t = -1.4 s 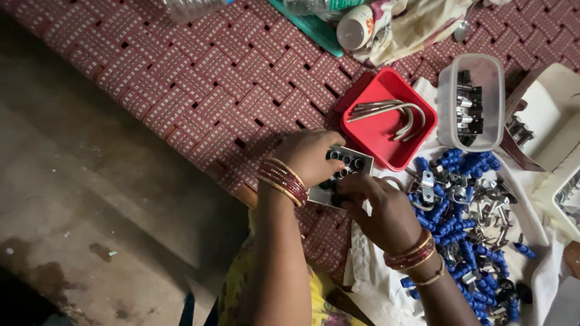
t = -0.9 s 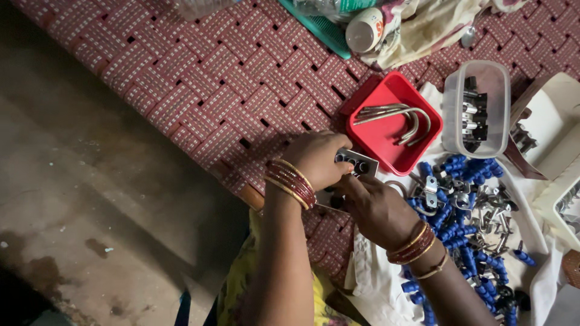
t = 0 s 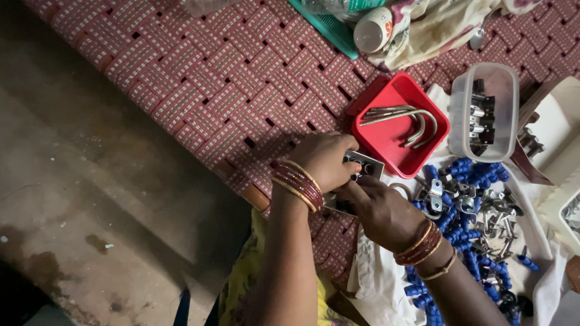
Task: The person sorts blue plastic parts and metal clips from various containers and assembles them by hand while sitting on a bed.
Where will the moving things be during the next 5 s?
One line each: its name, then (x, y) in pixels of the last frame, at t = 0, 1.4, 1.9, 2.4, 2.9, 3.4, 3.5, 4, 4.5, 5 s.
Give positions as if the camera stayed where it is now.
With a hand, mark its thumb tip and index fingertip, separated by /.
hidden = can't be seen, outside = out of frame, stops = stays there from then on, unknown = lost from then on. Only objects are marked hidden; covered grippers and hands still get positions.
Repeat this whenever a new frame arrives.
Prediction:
black rubber ring: (343, 205) (356, 215) stops
short silver metal sleeve: hidden hidden hidden hidden hidden hidden hidden (441, 212) (457, 215) (476, 250)
left hand: (358, 166)/(351, 148) (399, 168)/(401, 139) (451, 212)/(461, 190) (453, 221)/(462, 213) (428, 210)/(471, 199) (434, 224)/(460, 193) (435, 225)/(461, 194) (434, 219)/(469, 200) (438, 234)/(481, 213) (463, 255)/(471, 227)
right hand: (358, 204)/(339, 184) (456, 232)/(462, 222) (498, 268)/(507, 261) (485, 260)/(494, 255) (465, 256)/(481, 246) (470, 255)/(483, 246) (470, 255)/(483, 246) (474, 256)/(486, 249) (478, 258)/(490, 250) (473, 267)/(496, 253)

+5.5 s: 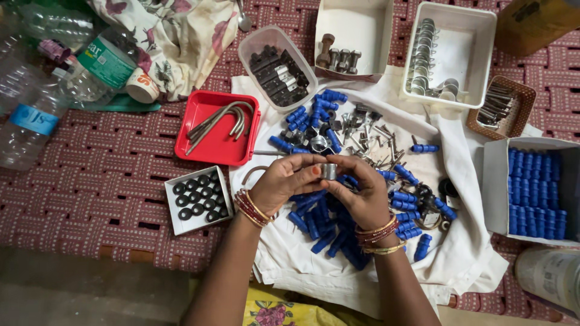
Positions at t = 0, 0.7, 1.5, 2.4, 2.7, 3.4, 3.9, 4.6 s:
short silver metal sleeve: (329, 171) (323, 169) (326, 167) (452, 275) outside outside outside hidden
left hand: (314, 169)/(324, 163) (307, 157)/(325, 164) (306, 158)/(325, 161) (418, 248)/(418, 248) (503, 296)/(499, 294) (566, 316)/(568, 273) outside/(557, 292) outside/(554, 292)
right hand: (323, 185)/(330, 159) (328, 182)/(331, 163) (328, 182)/(338, 154) (453, 305)/(469, 278) outside outside outside (535, 279)/(536, 265)

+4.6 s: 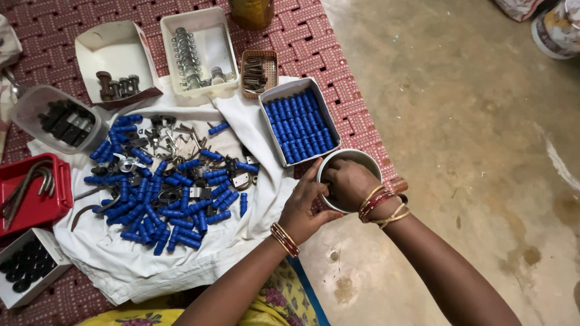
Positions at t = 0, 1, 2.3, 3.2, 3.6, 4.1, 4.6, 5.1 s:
blue ribbed plastic plug: hidden hidden hidden hidden (115, 203) (114, 207) (151, 212) (227, 190)
left hand: (341, 217)/(324, 193) (316, 224)/(312, 194) (103, 219)/(96, 208) (133, 224)/(127, 212) (119, 212)/(113, 202) (106, 213)/(103, 192) (163, 218)/(158, 202) (212, 201)/(215, 185)
right hand: (326, 190)/(324, 180) (306, 225)/(302, 212) (167, 211)/(167, 204) (160, 217)/(166, 201) (156, 219)/(163, 199) (156, 221)/(155, 197) (144, 236)/(136, 206) (228, 206)/(231, 182)

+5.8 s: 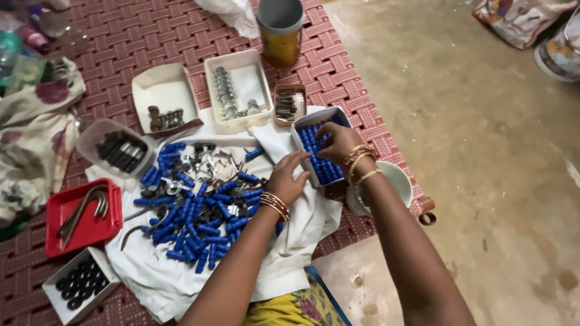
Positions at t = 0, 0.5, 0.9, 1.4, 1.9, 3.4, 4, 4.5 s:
left hand: (309, 175)/(309, 153) (313, 165)/(296, 150) (310, 166)/(296, 154) (311, 166)/(297, 154) (311, 167)/(297, 155) (209, 235)/(201, 227) (195, 256)/(187, 250) (220, 271)/(205, 239)
right hand: (319, 155)/(320, 136) (314, 158)/(311, 142) (317, 152)/(308, 143) (314, 156)/(307, 143) (314, 158)/(309, 140) (255, 223)/(255, 214) (249, 241)/(247, 235) (244, 233)/(243, 220)

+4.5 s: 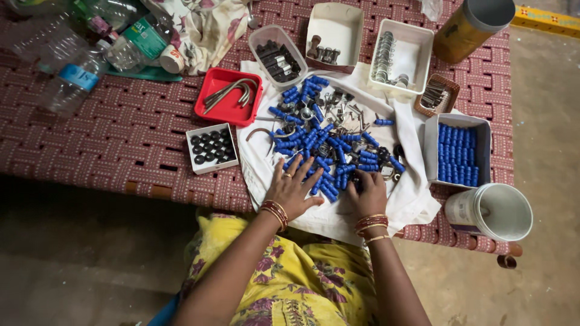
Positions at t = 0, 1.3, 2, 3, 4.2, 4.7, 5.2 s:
black metal clip: hidden hidden (363, 171) (296, 51) (274, 35) stops
left hand: (322, 201)/(321, 169) (322, 199)/(321, 169) (316, 196)/(317, 173) (273, 97)/(268, 82) (244, 78)/(257, 71) (229, 73)/(249, 67) (226, 47)/(247, 42)
right hand: (351, 182)/(356, 172) (355, 184)/(367, 176) (365, 176)/(370, 172) (308, 64)/(306, 52) (282, 38)/(280, 33) stops

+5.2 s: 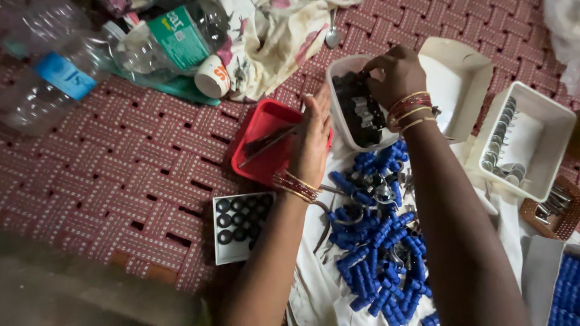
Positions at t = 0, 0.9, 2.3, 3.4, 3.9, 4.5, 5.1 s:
black metal clip: (364, 76) (359, 76) (364, 79) (359, 89) stops
left hand: (302, 102)/(326, 84) (311, 104)/(330, 89) (312, 111)/(336, 94) (303, 107)/(337, 90) (307, 125)/(343, 103) (384, 232)/(394, 214) (409, 256)/(405, 232)
right hand: (371, 78)/(368, 70) (371, 78)/(370, 67) (370, 78)/(372, 70) (407, 88)/(412, 85) (491, 234)/(495, 228) (502, 268)/(487, 256) (526, 276)/(497, 258)

